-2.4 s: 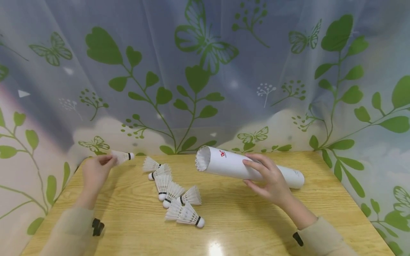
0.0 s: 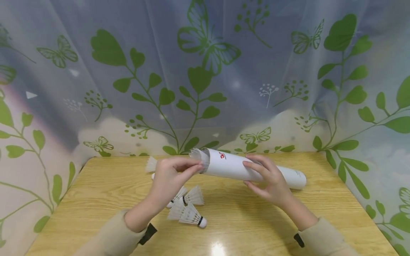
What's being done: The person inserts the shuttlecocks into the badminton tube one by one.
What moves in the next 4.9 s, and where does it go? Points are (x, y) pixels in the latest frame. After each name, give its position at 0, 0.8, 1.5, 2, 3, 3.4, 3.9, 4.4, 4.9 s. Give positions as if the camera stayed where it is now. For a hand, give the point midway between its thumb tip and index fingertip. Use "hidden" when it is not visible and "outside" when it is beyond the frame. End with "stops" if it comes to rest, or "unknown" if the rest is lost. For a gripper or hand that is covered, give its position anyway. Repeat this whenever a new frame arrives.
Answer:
left hand: (203, 164) (207, 165) (190, 157) (163, 151) (147, 163) (150, 163) (150, 166) (145, 165) (140, 157)

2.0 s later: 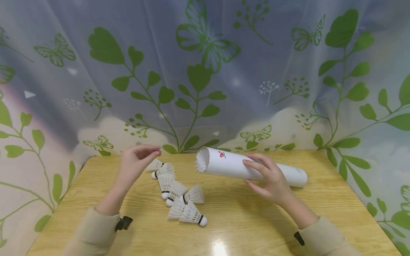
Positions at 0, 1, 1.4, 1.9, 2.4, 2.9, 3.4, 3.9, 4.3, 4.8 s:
white shuttlecock: (154, 165) (154, 165) (154, 165) (155, 164) (150, 166) (145, 158) (156, 151) (172, 151) (182, 154) (196, 157)
left hand: (163, 150) (147, 162) (150, 162) (150, 165) (145, 164) (140, 156) (148, 149) (162, 150) (172, 152) (189, 158)

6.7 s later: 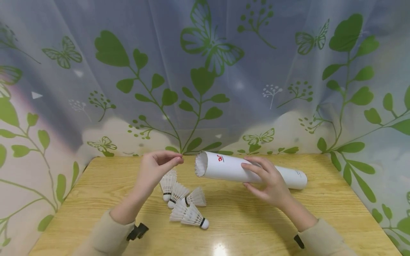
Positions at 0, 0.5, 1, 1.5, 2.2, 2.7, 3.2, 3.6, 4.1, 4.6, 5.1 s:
white shuttlecock: (167, 187) (167, 187) (167, 187) (167, 187) (162, 178) (165, 165) (178, 157) (186, 155) (197, 158) (200, 160) hidden
left hand: (183, 157) (169, 159) (166, 171) (165, 176) (161, 171) (162, 159) (172, 153) (180, 153) (194, 157) (202, 160) (205, 162)

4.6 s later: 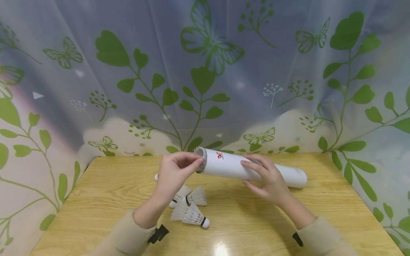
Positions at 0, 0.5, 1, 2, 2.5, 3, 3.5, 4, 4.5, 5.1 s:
white shuttlecock: (181, 195) (181, 195) (181, 195) (181, 195) (181, 195) (178, 195) (175, 186) (174, 172) (173, 160) (181, 155)
left hand: (203, 160) (205, 161) (204, 163) (183, 167) (183, 178) (180, 182) (174, 174) (170, 163) (166, 154) (172, 151)

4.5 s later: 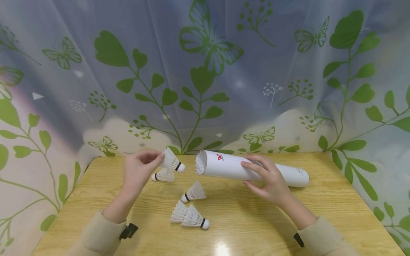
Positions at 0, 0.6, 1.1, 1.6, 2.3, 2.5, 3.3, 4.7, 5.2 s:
white shuttlecock: (172, 161) (180, 155) (192, 157) (198, 162) hidden hidden hidden hidden hidden
left hand: (166, 154) (172, 151) (186, 153) (197, 160) (204, 163) (204, 165) (181, 168) (178, 211) (169, 206)

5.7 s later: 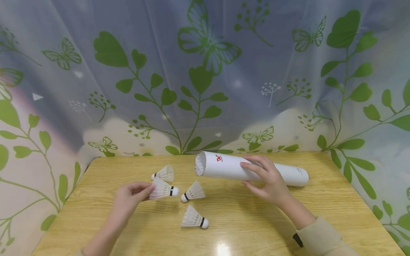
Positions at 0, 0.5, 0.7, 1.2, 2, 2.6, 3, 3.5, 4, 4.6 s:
white shuttlecock: (163, 189) (169, 168) (174, 163) (187, 161) (198, 162) hidden hidden hidden hidden hidden
left hand: (157, 184) (163, 164) (167, 160) (181, 158) (198, 161) (204, 163) (204, 164) (189, 158) (172, 157) (167, 162)

